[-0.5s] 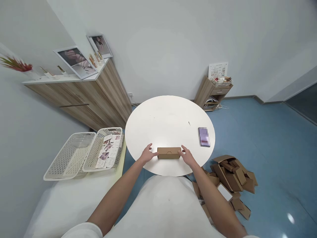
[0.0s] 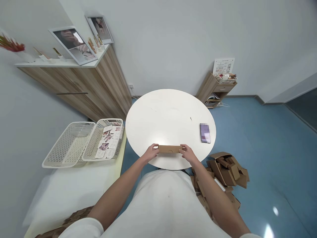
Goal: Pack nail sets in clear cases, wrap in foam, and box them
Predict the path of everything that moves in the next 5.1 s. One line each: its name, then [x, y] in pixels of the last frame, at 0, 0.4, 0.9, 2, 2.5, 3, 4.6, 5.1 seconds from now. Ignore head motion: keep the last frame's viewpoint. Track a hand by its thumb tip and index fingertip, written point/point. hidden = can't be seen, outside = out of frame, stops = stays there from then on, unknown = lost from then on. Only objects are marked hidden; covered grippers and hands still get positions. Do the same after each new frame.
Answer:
brown cardboard box: [169, 150] [170, 156] [173, 153] [248, 182] [256, 183] hidden hidden hidden
left hand: [161, 150]/[160, 146] [164, 153]/[158, 149] [165, 148]/[163, 144] [244, 178]/[238, 165] [245, 174]/[242, 162] [198, 147]/[195, 144] [108, 156]/[106, 154] unknown
right hand: [180, 150]/[180, 146] [179, 152]/[180, 151] [182, 151]/[181, 147] [256, 195]/[262, 196] [259, 194]/[267, 195] [219, 153]/[220, 148] [118, 147]/[116, 143] [117, 145]/[116, 146]

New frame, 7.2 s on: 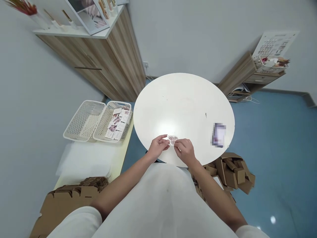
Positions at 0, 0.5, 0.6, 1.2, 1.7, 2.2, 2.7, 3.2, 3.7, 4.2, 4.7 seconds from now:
white card of pink press-on nails: [172, 140] [176, 143] [175, 144] [172, 141] [166, 138] [149, 133] [146, 129] [145, 129] [145, 126] [143, 124] [143, 123]
left hand: [169, 140]/[168, 136] [174, 141]/[174, 137] [174, 140]/[175, 137] [169, 139]/[169, 134] [160, 137]/[160, 130] [144, 137]/[144, 126] [141, 133]/[143, 124] [141, 133]/[142, 123] [141, 136]/[143, 130] [140, 134]/[141, 126] [139, 133]/[140, 126]
right hand: [176, 145]/[174, 148] [184, 142]/[182, 137] [184, 141]/[181, 140] [181, 137]/[180, 136] [167, 145]/[170, 129] [151, 138]/[151, 126] [148, 134]/[148, 124] [147, 134]/[148, 123] [143, 138]/[145, 130] [142, 135]/[144, 128] [142, 135]/[145, 127]

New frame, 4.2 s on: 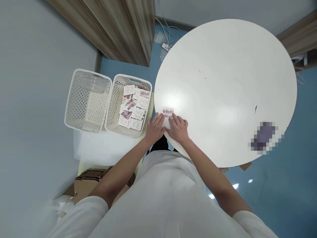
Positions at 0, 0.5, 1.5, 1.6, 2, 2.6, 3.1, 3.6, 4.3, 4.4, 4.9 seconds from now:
clear hinged plastic case: hidden hidden hidden hidden hidden hidden hidden [87, 89] [79, 99] [76, 103] [88, 156]
left hand: [165, 127]/[166, 117] [163, 126]/[164, 116] [162, 148]/[161, 141] [162, 155]/[161, 147] [135, 169]/[136, 161] [88, 151]/[91, 142] [90, 102]/[80, 93] [88, 95]/[81, 83] [78, 106]/[77, 102] [74, 110]/[73, 106] [71, 164]/[75, 157]
right hand: [167, 129]/[169, 119] [167, 128]/[170, 118] [181, 147]/[178, 138] [182, 149]/[178, 140] [152, 150]/[148, 144] [113, 123]/[111, 116] [99, 98]/[93, 91] [93, 92]/[89, 88] [85, 97]/[80, 96] [80, 100]/[73, 97] [89, 145]/[93, 134]

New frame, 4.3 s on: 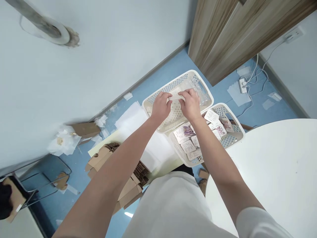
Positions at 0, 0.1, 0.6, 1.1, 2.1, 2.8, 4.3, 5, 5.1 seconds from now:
clear hinged plastic case: [176, 97] [175, 102] [174, 179] [224, 236] outside outside outside outside outside
left hand: [170, 101]/[173, 98] [168, 106]/[170, 102] [161, 179]/[161, 169] outside/[208, 224] outside outside outside outside outside
right hand: [181, 100]/[178, 94] [181, 103]/[177, 96] [198, 187]/[195, 166] outside outside outside outside outside outside

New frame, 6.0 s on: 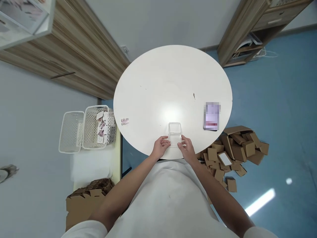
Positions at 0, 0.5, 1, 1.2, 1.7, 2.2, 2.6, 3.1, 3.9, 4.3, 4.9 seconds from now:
white card of pink press-on nails: [125, 121] [125, 121] [125, 121] [125, 121] [125, 121] [125, 121] [125, 121] [125, 121] [125, 122] [130, 124] [161, 131]
clear hinged plastic case: [175, 134] [175, 131] [170, 122] stops
left hand: [170, 144]/[168, 138] [172, 144]/[169, 136] [168, 136]/[165, 126] [168, 134]/[164, 124] [168, 136]/[164, 125] [167, 135]/[163, 125] [151, 138]/[152, 131] [124, 129]/[121, 120] [125, 128]/[123, 117] [130, 129]/[129, 118] [156, 136]/[160, 124]
right hand: [179, 144]/[181, 136] [178, 142]/[182, 133] [174, 134]/[176, 124] [173, 133]/[175, 122] [173, 135]/[175, 123] [172, 135]/[176, 123] [170, 131]/[175, 122] [136, 129]/[138, 121] [131, 126]/[131, 117] [137, 129]/[136, 117] [166, 137]/[166, 125]

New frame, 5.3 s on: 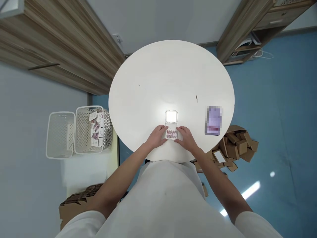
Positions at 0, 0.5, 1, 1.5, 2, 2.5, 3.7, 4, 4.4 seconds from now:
white card of pink press-on nails: [171, 134] [171, 130] [171, 129] [171, 129] [154, 142] [142, 164] [142, 175] [144, 172] [143, 170]
clear hinged plastic case: [171, 123] [171, 123] [171, 123] [171, 123] [154, 137] [142, 156] [142, 171] [145, 169] [144, 168]
left hand: [167, 140]/[170, 128] [165, 135]/[169, 124] [166, 135]/[169, 123] [169, 134]/[167, 128] [151, 145]/[149, 137] [136, 162]/[137, 156] [135, 169]/[142, 159] stops
right hand: [176, 140]/[176, 128] [175, 136]/[175, 124] [176, 135]/[175, 124] [173, 134]/[176, 124] [161, 145]/[161, 134] [150, 163]/[151, 150] [149, 170]/[149, 162] [153, 170]/[152, 164] [154, 175]/[157, 158]

